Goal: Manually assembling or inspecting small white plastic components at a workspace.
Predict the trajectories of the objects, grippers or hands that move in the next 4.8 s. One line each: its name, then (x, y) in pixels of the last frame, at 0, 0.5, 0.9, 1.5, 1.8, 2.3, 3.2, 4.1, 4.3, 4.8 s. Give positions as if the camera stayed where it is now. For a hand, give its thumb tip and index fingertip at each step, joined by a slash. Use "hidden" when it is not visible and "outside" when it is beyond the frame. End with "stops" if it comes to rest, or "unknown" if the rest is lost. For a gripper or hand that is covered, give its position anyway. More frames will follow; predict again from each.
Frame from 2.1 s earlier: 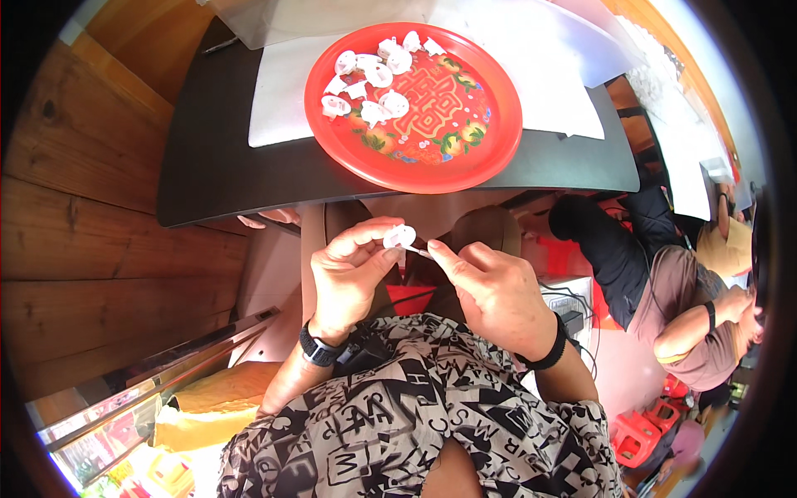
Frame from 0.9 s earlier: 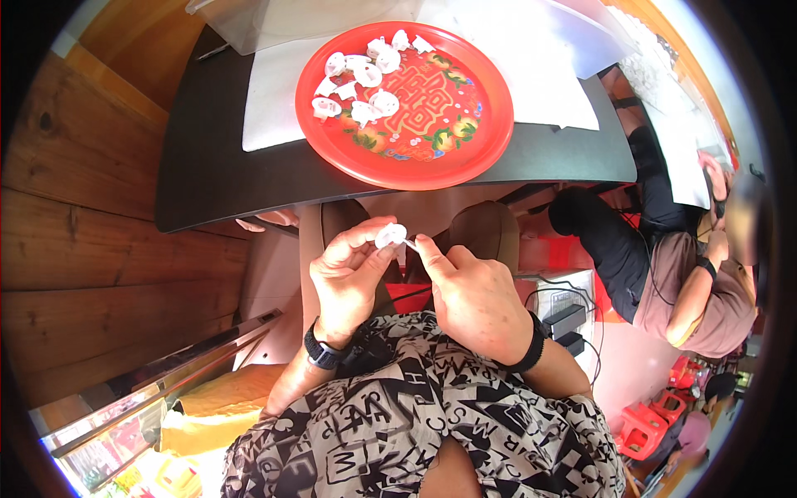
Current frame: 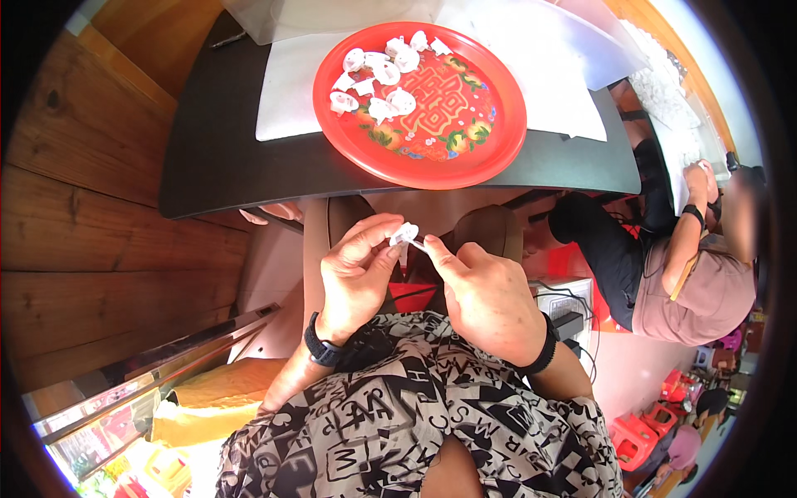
purple-handled craft knife: (422, 248) (425, 250) (436, 232) (626, 16) (433, 78) (403, 76) (441, 249) (447, 245) (438, 249) (447, 246)
small white plastic part: (400, 101) (400, 101) (400, 101) (400, 101) (400, 101) (413, 97) (420, 262) (436, 255) stops
left hand: (399, 249)/(403, 227) (407, 253)/(410, 231) (408, 251)/(405, 220) (401, 255)/(396, 217) (394, 249)/(391, 217) (386, 248)/(387, 221) (415, 259)/(423, 241) (423, 265)/(426, 246) (423, 265)/(428, 239) (421, 267)/(430, 240)
right hand: (456, 287)/(438, 240) (456, 278)/(450, 245) (435, 250)/(442, 245) (585, 24)/(578, 41) (434, 95)/(448, 91) (425, 95)/(434, 93) (432, 266)/(437, 258) (452, 260)/(460, 257) (445, 263)/(456, 259) (447, 261)/(453, 258)

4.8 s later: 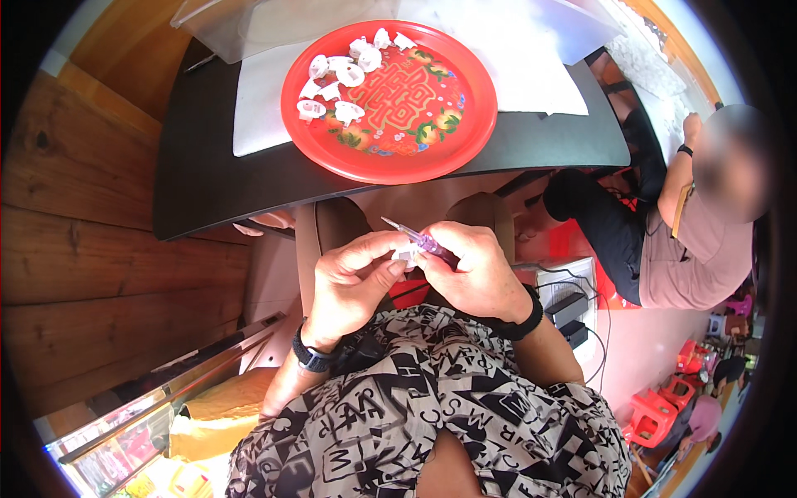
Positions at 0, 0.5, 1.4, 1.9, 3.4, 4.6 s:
purple-handled craft knife: (423, 242) (422, 233) (403, 249) (409, 254) (410, 250) (396, 238)
small white plastic part: (406, 254) (386, 241) (377, 235) hidden (376, 232) (380, 235)
left hand: (400, 265)/(405, 237) (385, 253)/(382, 226) (376, 249)/(374, 220) unknown
right hand: (425, 257)/(430, 253) (422, 250)/(416, 234) (434, 274)/(405, 235) (436, 271)/(400, 229) (424, 256)/(396, 238) (432, 259)/(405, 232)

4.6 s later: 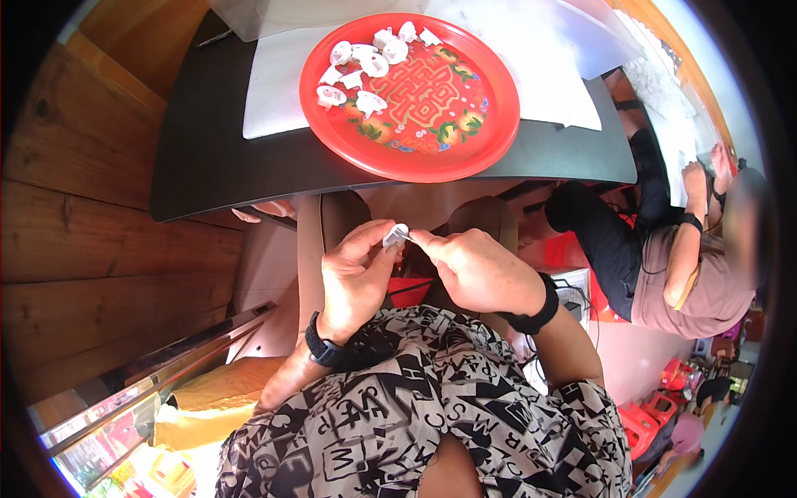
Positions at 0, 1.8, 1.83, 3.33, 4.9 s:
right hand: (445, 263)/(419, 234) (411, 278)/(406, 246) (410, 278)/(407, 245) (458, 283)/(436, 240) (437, 275)/(430, 248)

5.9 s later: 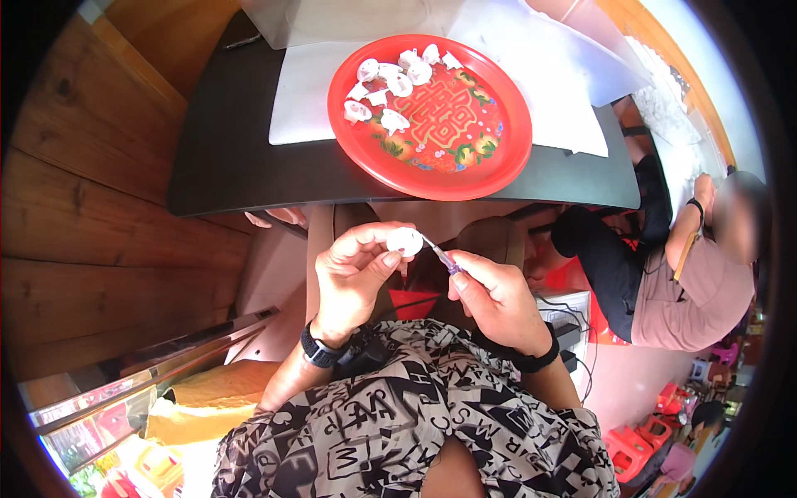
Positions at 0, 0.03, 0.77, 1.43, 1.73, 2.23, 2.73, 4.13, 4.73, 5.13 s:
purple-handled craft knife: (446, 260) (446, 259) (446, 239) (428, 50) (426, 59) (452, 236) (440, 253) (425, 259) stops
small white plastic part: (405, 242) (405, 242) (426, 252) hidden hidden hidden hidden hidden hidden hidden
small white plastic part: (418, 72) (418, 72) (418, 72) (418, 72) (428, 76) (433, 245) (408, 251) (406, 247) stops
left hand: (401, 256)/(400, 231) (402, 257)/(401, 231) (414, 271)/(414, 232) (392, 256)/(390, 229) (381, 255)/(380, 227) (417, 270)/(420, 225) (402, 260)/(403, 236) (401, 257)/(405, 234) stops
right hand: (459, 283)/(447, 260) (459, 282)/(448, 259) (447, 255)/(458, 254) (443, 75)/(453, 74) (440, 80)/(454, 81) (447, 251)/(460, 249) (451, 276)/(445, 241) (448, 289)/(425, 240) (457, 296)/(441, 244) (460, 295)/(439, 244)

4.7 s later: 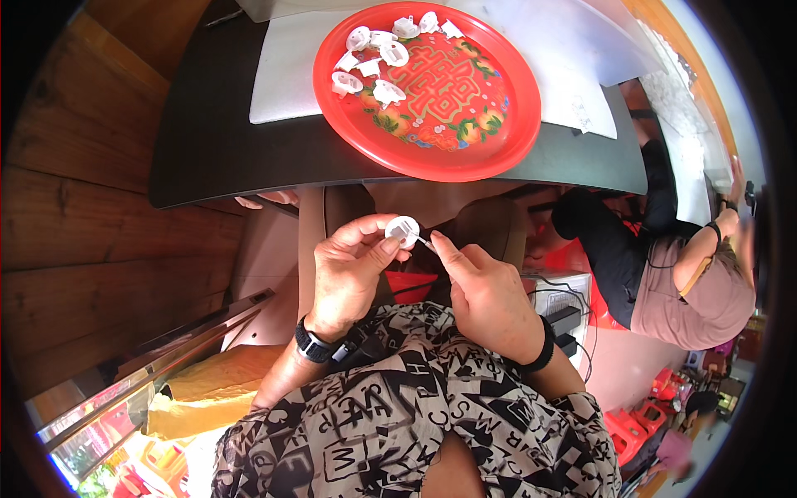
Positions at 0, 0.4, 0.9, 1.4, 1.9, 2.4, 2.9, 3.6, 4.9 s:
purple-handled craft knife: (430, 247) (426, 243) (421, 243) (423, 243) (422, 254) (413, 249) (410, 241) stops
small white plastic part: (402, 232) (401, 230) (403, 238) (391, 220) (397, 223) (397, 225) (404, 229) (389, 225) (397, 225)
right hand: (457, 287)/(441, 232) (460, 286)/(438, 231) (455, 286)/(443, 239) (440, 272)/(425, 229) (433, 280)/(419, 242) (424, 283)/(415, 239) (439, 282)/(427, 231) (450, 284)/(432, 234) (446, 291)/(435, 237)

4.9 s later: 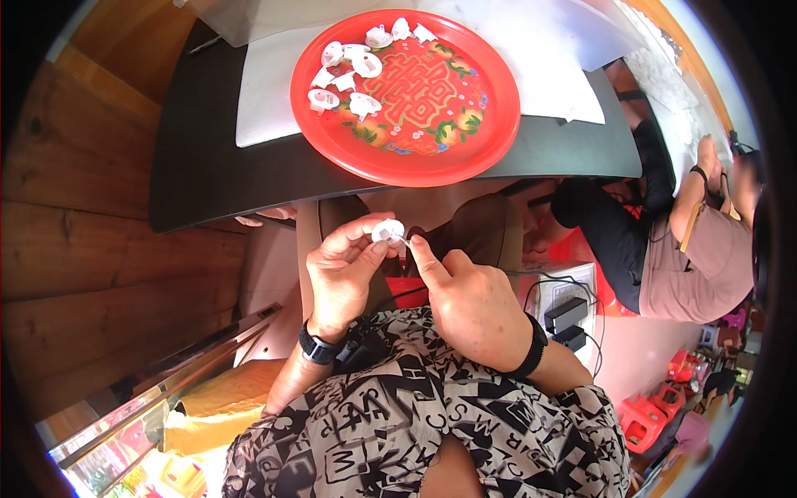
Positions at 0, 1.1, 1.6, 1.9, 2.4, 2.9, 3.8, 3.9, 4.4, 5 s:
purple-handled craft knife: (407, 244) (414, 245) (409, 245) (406, 246) (457, 241) (438, 226) (349, 89) (343, 99) (385, 248) (445, 238)
small white plastic part: (387, 232) (387, 232) (396, 234) (397, 239) (389, 227) (416, 236) hidden hidden hidden hidden
small white plastic part: (364, 105) (364, 105) (364, 105) (364, 105) (364, 105) (364, 105) (364, 105) (361, 108) (407, 212) (412, 242)
left hand: (385, 243)/(385, 218) (387, 247)/(384, 222) (393, 251)/(394, 224) (395, 250)/(396, 229) (387, 243)/(385, 214) (411, 258)/(406, 215) (377, 247)/(370, 211) (373, 247)/(367, 211) (367, 248)/(378, 211) (398, 249)/(408, 229)
right hand: (441, 292)/(426, 240) (452, 291)/(431, 243) (452, 288)/(426, 241) (454, 289)/(423, 239) (447, 258)/(446, 233) (430, 247)/(440, 244) (374, 105)/(385, 92) (374, 114)/(383, 105) (421, 248)/(418, 225) (431, 256)/(432, 245)

